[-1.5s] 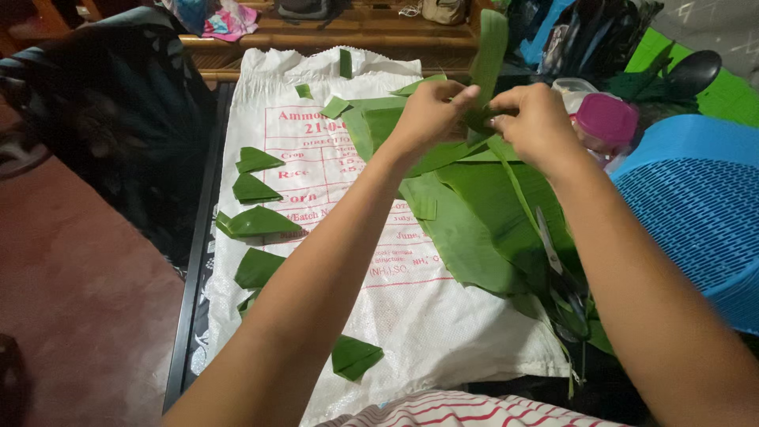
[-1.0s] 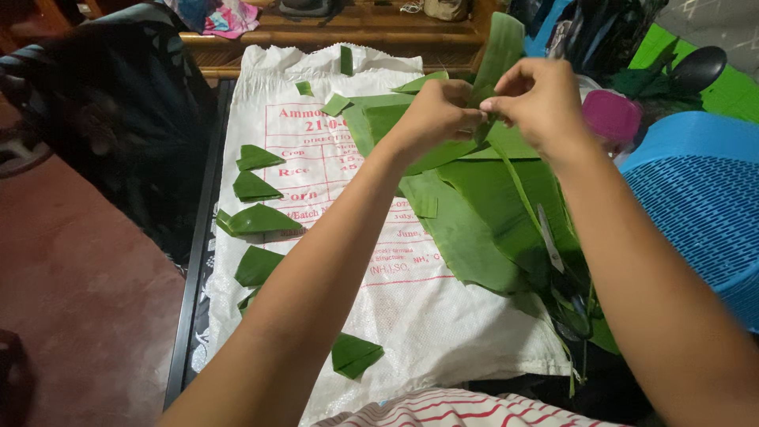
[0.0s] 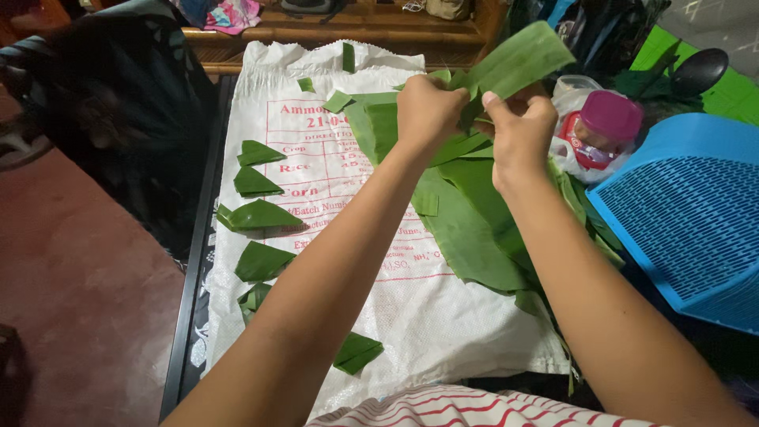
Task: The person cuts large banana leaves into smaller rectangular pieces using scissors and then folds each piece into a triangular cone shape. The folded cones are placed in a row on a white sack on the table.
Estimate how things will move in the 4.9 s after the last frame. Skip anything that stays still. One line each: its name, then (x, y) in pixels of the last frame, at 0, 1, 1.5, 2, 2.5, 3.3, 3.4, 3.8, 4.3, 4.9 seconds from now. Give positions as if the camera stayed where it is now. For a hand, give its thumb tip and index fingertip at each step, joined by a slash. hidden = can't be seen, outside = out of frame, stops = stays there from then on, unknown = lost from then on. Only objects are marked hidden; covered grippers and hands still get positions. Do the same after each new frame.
banana leaf strip folded into a cone: (484, 90) (487, 84) (476, 80) (488, 85) (489, 90) (472, 112) (470, 114) (468, 127) stops
left hand: (460, 95)/(453, 107) (474, 82)/(469, 75) (476, 82)/(469, 67) (473, 89)/(480, 58) (478, 99)/(493, 64) (475, 90)/(472, 89) (475, 89)/(475, 88) (463, 109)/(473, 97) (465, 89)/(468, 89) (471, 115)/(459, 117)
right hand: (486, 94)/(495, 86) (492, 94)/(500, 85) (494, 81)/(506, 72) (518, 66)/(514, 68) (498, 95)/(500, 73) (482, 106)/(482, 99) (486, 96)/(487, 94) (477, 111)/(484, 100) (484, 108)/(485, 108) (479, 113)/(483, 119)

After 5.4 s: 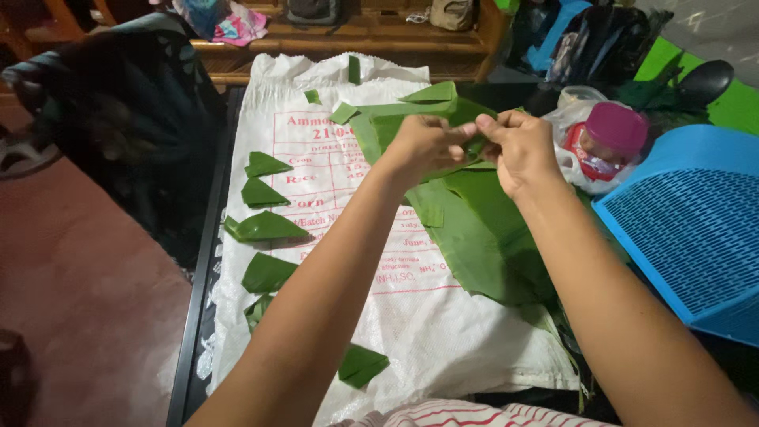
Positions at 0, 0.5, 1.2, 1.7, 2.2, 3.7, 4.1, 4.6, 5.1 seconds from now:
banana leaf strip folded into a cone: (472, 140) (434, 171) (359, 252) (341, 288) (340, 310) hidden hidden hidden hidden
banana leaf strip: hidden hidden hidden hidden hidden hidden hidden (444, 180) (501, 189)
left hand: (471, 125)/(454, 137) (433, 149)/(417, 163) (352, 241)/(349, 248) (332, 282)/(327, 278) (318, 278)/(313, 275) (401, 182)/(378, 175) (381, 176)/(378, 178) (388, 179)/(374, 171) (427, 161)/(418, 169)
right hand: (484, 116)/(490, 126) (439, 153)/(446, 164) (372, 263)/(379, 263) (365, 292)/(361, 279) (362, 315)/(357, 299) (496, 188)/(490, 191) (480, 162)/(477, 168) (470, 161)/(469, 164) (516, 193)/(519, 196)

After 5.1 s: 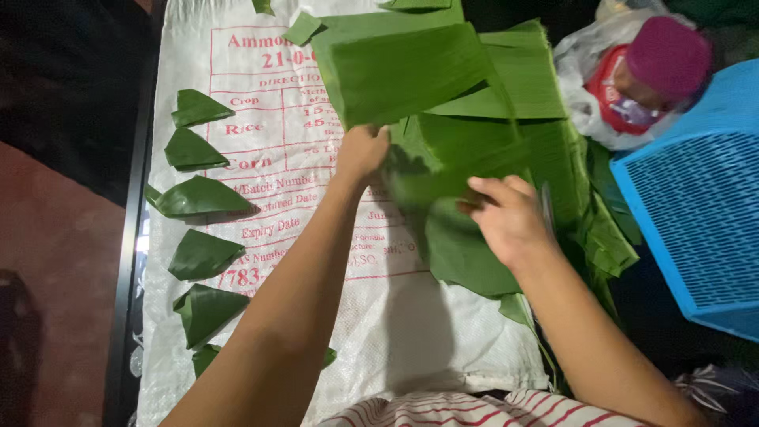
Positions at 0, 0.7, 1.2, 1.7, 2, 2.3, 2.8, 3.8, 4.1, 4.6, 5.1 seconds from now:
banana leaf strip: (463, 176) (427, 178) (437, 221) (442, 205) (450, 194) (464, 166) (437, 141) (440, 117) (461, 106) (388, 67) (382, 71)
black-handled scissors: (547, 208) (547, 208) (547, 208) (539, 301) (543, 320) (567, 280) (456, 276) (479, 324) (485, 337) stops
left hand: (383, 127)/(375, 135) (352, 108)/(346, 79) (455, 219)/(452, 223) (457, 198)/(448, 210) (464, 193)/(449, 202) (475, 159)/(464, 160) (439, 148)/(432, 160) (393, 55)/(435, 47) (415, 74)/(402, 76) (367, 0)/(394, 24) (382, 49)/(373, 28)
right hand: (481, 182)/(485, 185) (460, 167)/(467, 163) (545, 296)/(567, 281) (544, 296)/(571, 293) (541, 296)/(558, 292) (571, 266)/(551, 253) (494, 262)/(474, 232) (522, 151)/(514, 147) (507, 112)/(528, 96) (405, 94)/(409, 80) (394, 54)/(401, 41)

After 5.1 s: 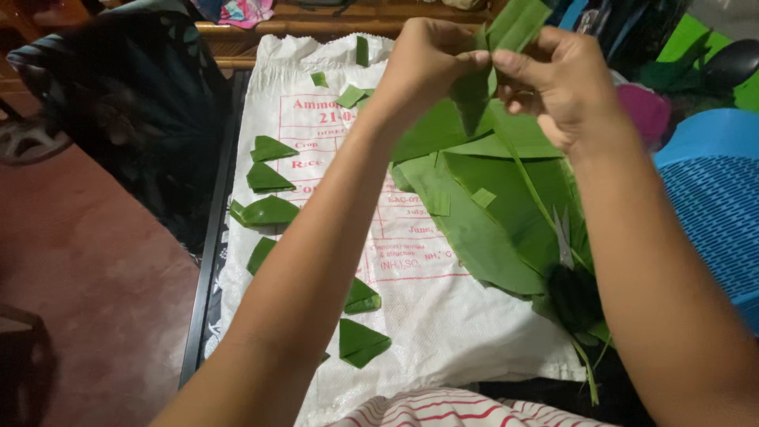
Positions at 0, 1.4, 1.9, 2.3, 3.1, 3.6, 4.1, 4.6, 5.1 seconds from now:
banana leaf strip: (482, 71) (508, 30) (503, 36) (458, 99) (463, 52) (455, 64) (467, 52) (474, 32) (486, 32)
left hand: (484, 57)/(473, 47) (486, 36)/(477, 14) (434, 0)/(460, 7) (445, 25)/(443, 17) (450, 34)/(451, 54) (454, 29)/(444, 30) (465, 50)/(462, 49) (456, 37)/(457, 36) (434, 28)/(431, 33)
right hand: (499, 55)/(500, 50) (496, 52)/(492, 35) (495, 47)/(493, 40) (462, 66)/(447, 66) (487, 54)/(492, 52) (471, 79)/(466, 58) (470, 52)/(482, 2) (508, 15)/(502, 9) (481, 43)/(497, 27)

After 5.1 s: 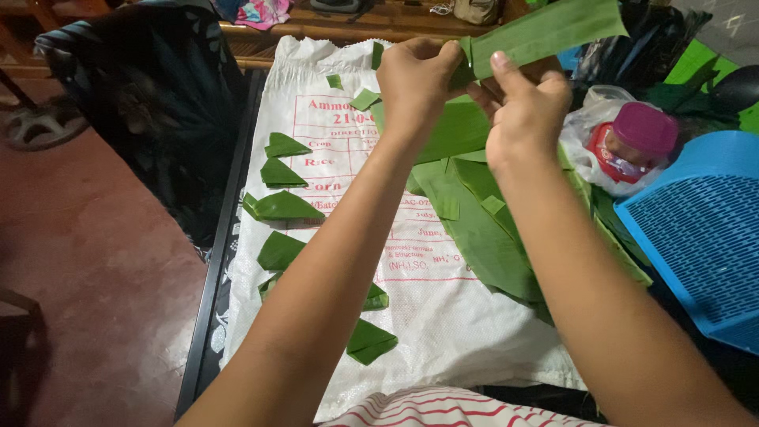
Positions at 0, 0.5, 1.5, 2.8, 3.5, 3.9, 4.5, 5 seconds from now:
banana leaf strip: (504, 50) (494, 57) (485, 26) (478, 42) (491, 34) (503, 34) (502, 31) (483, 29)
left hand: (455, 43)/(451, 48) (458, 33)/(454, 42) (475, 44)/(469, 32) (484, 24)/(483, 6) (483, 33)/(491, 1) (491, 23)/(459, 12) (485, 4)/(476, 9) (476, 29)/(460, 17)
right hand: (498, 59)/(514, 46) (471, 73)/(487, 51) (489, 50)/(496, 32) (512, 27)/(518, 23) (521, 37)/(518, 19) (527, 39)/(519, 19) (523, 36)/(514, 22) (491, 58)/(486, 40)

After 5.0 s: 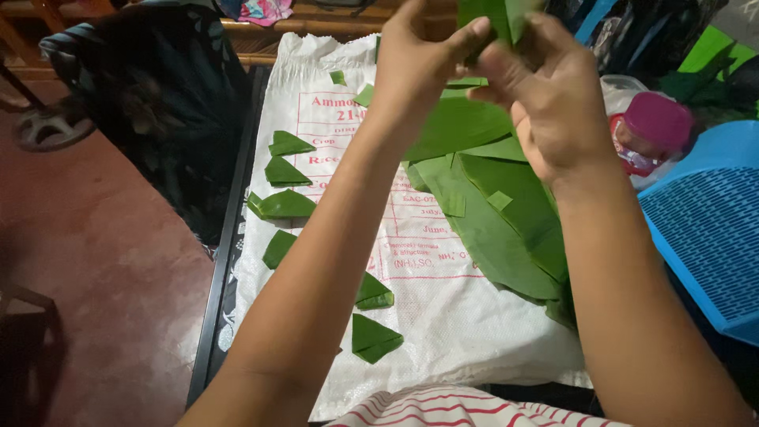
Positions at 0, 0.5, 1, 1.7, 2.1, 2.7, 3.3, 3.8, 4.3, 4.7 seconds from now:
banana leaf strip: (492, 21) (512, 24) (518, 10) (518, 20) (529, 26) (531, 16) (512, 36) (508, 40) (524, 155) (543, 201)
left hand: (484, 22)/(468, 9) (484, 32)/(467, 19) (482, 24)/(479, 18) outside (483, 7)/outside (518, 40)/(485, 4) (495, 32)/(482, 41) (500, 25)/(493, 34) (511, 144)/(504, 148) (526, 198)/(519, 202)
right hand: (500, 52)/(496, 34) (559, 3)/(533, 15) (568, 3)/outside (526, 30)/(532, 7) (529, 36)/(522, 15) (528, 22)/(528, 32) (518, 41)/(524, 18) (525, 34)/(530, 17) (552, 173)/(552, 174) (584, 308)/(621, 287)

